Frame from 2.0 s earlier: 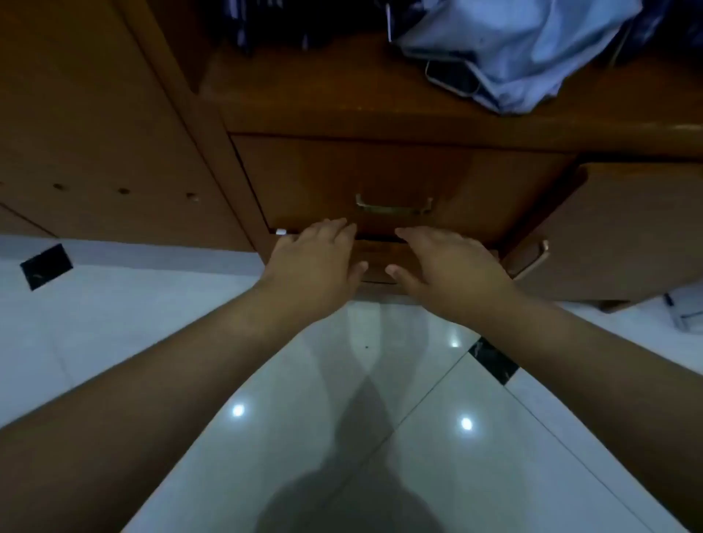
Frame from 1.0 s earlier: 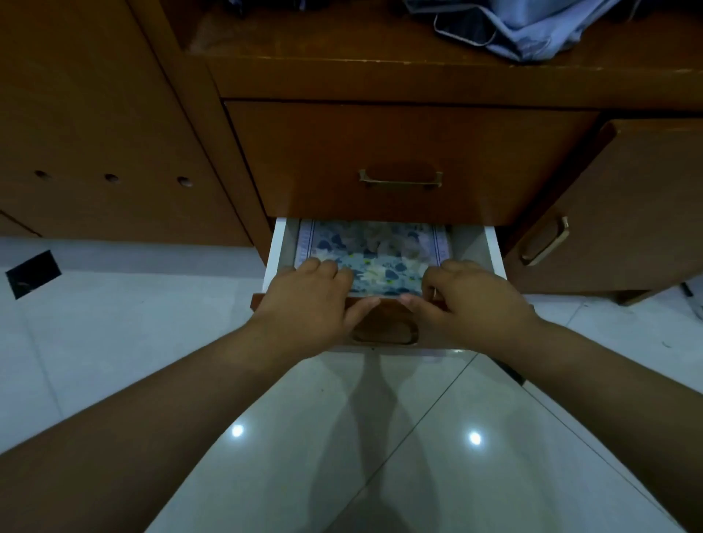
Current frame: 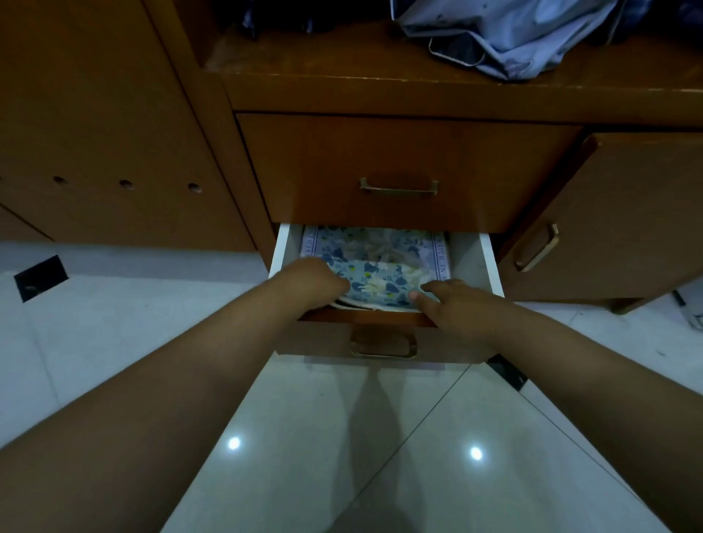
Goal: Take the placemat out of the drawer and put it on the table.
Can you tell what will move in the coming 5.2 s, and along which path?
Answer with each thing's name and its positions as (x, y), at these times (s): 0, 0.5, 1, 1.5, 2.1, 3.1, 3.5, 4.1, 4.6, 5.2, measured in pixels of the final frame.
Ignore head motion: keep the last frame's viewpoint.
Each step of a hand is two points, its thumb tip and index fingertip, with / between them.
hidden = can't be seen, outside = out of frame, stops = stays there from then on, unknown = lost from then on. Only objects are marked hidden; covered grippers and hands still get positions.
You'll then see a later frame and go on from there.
stack of blue floral placemats: (376, 270) (384, 262) (372, 241) (416, 237) (445, 244) (476, 225) hidden hidden hidden hidden
left hand: (341, 274)/(333, 291) (346, 217)/(358, 212) (337, 200)/(345, 198) (328, 233)/(320, 219) (322, 234)/(322, 243) (333, 255)/(347, 229) (326, 252)/(333, 202) unknown
right hand: (411, 293)/(416, 285) (410, 237)/(411, 241) (399, 220)/(376, 246) (416, 209)/(417, 218) (514, 214)/(501, 151) (538, 262)/(526, 204) (539, 252)/(564, 152) unknown

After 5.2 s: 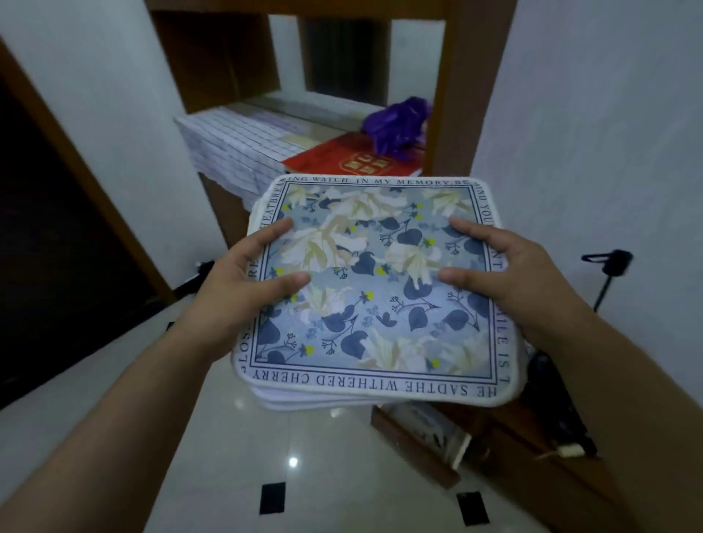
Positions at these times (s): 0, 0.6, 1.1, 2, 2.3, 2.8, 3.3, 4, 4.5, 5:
stack of blue floral placemats: (376, 286) outside hidden hidden hidden hidden hidden hidden hidden hidden
left hand: (306, 277)/(290, 221) outside unknown
right hand: (445, 278)/(452, 220) outside outside unknown

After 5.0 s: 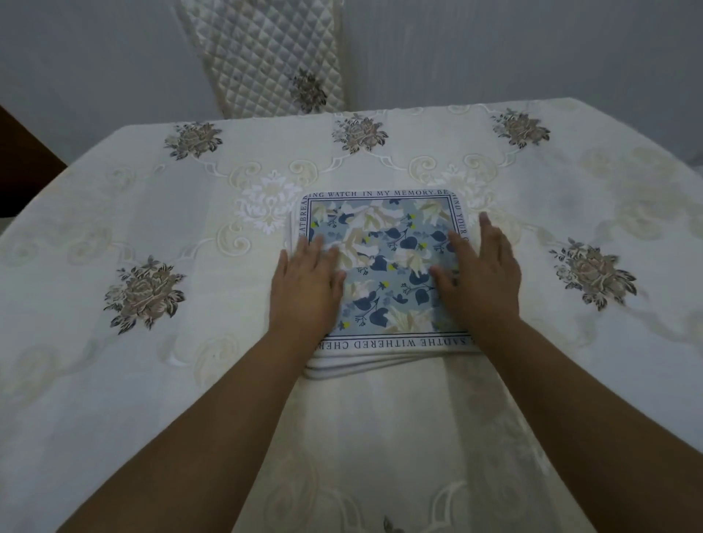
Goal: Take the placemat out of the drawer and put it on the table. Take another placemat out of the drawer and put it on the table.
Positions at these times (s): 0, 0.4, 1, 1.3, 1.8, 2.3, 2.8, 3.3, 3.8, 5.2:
stack of blue floral placemats: (384, 270) (385, 272) (375, 315) (375, 315) hidden hidden hidden hidden hidden hidden
left hand: (343, 270)/(331, 239) (361, 285)/(329, 247) unknown
right hand: (436, 264)/(450, 233) (418, 271)/(440, 236) unknown

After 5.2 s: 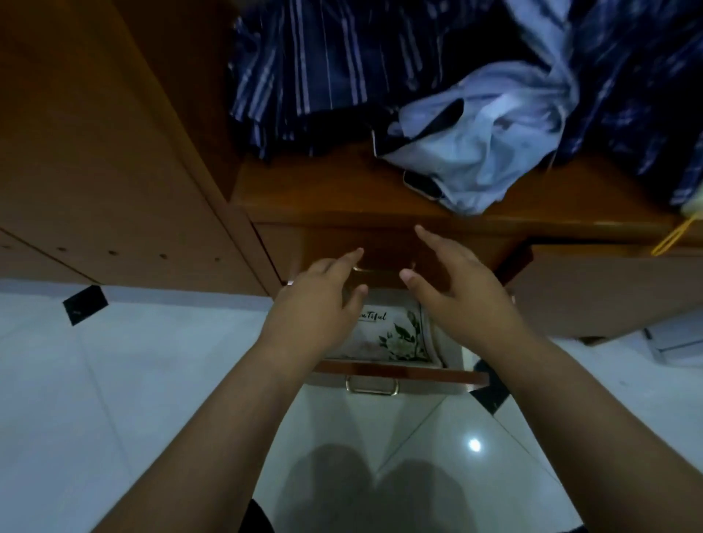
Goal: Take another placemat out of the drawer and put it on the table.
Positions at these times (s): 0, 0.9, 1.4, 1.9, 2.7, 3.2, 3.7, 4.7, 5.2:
wooden drawer with brass handle: (382, 255) (384, 270) (385, 277) (376, 318) (375, 338) stops
green placemat with pink and yellow flowers: hidden hidden (370, 247) (370, 247) (372, 288) (372, 289) (373, 292) (368, 264) (373, 150)
left hand: (364, 283)/(359, 241) (364, 312)/(363, 281) (355, 290)/(350, 256) (334, 275)/(323, 249) (336, 302)/(328, 257) (343, 310)/(334, 279) (311, 315)/(328, 280) (345, 290)/(333, 261) (387, 154)/(355, 103)
right hand: (404, 271)/(419, 222) (390, 304)/(395, 289) (419, 265)/(424, 236) (412, 282)/(418, 269) (403, 300)/(422, 263) (407, 306)/(425, 276) (413, 311)/(428, 290) (405, 279)/(407, 267) (519, 214)/(509, 232)

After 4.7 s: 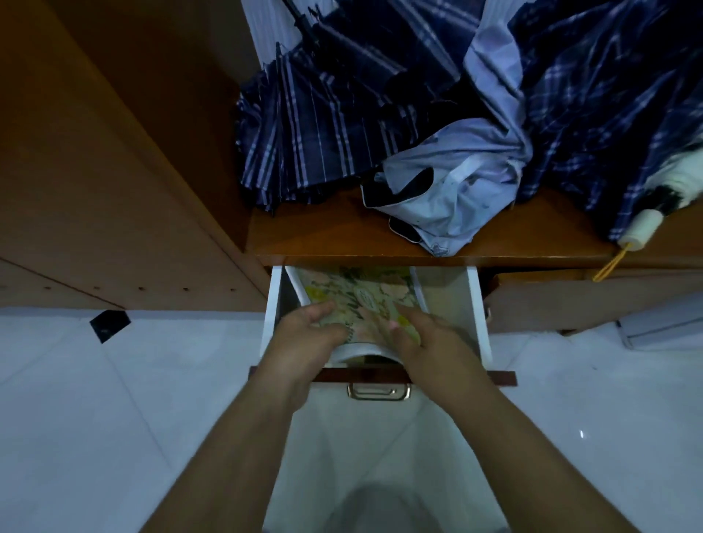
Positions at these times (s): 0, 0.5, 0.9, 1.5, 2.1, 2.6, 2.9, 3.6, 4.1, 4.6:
left hand: (346, 331)/(334, 302) (367, 300)/(346, 248) unknown
right hand: (392, 321)/(394, 304) (456, 313)/(459, 305) unknown

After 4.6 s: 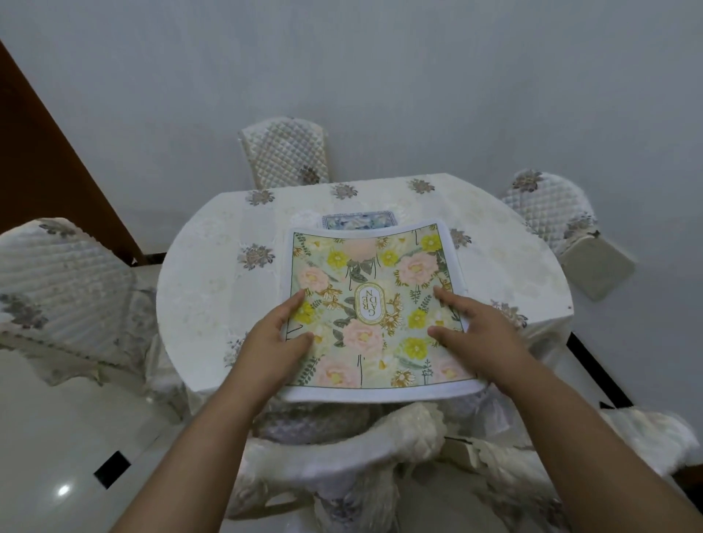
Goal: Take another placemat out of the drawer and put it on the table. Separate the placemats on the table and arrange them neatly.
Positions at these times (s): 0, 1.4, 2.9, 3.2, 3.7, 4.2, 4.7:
green placemat with pink and yellow flowers: (370, 303) (362, 244) (366, 237) stops
left hand: (308, 335)/(303, 289) (331, 246)/(323, 230) (359, 264)/(346, 249) (391, 275)/(382, 255) (541, 296)/(519, 267) outside (672, 260)/(633, 237)
right hand: (431, 327)/(435, 284) (393, 233)/(391, 218) (412, 248)/(417, 240) (462, 264)/(466, 253) (657, 308)/(679, 282) outside outside

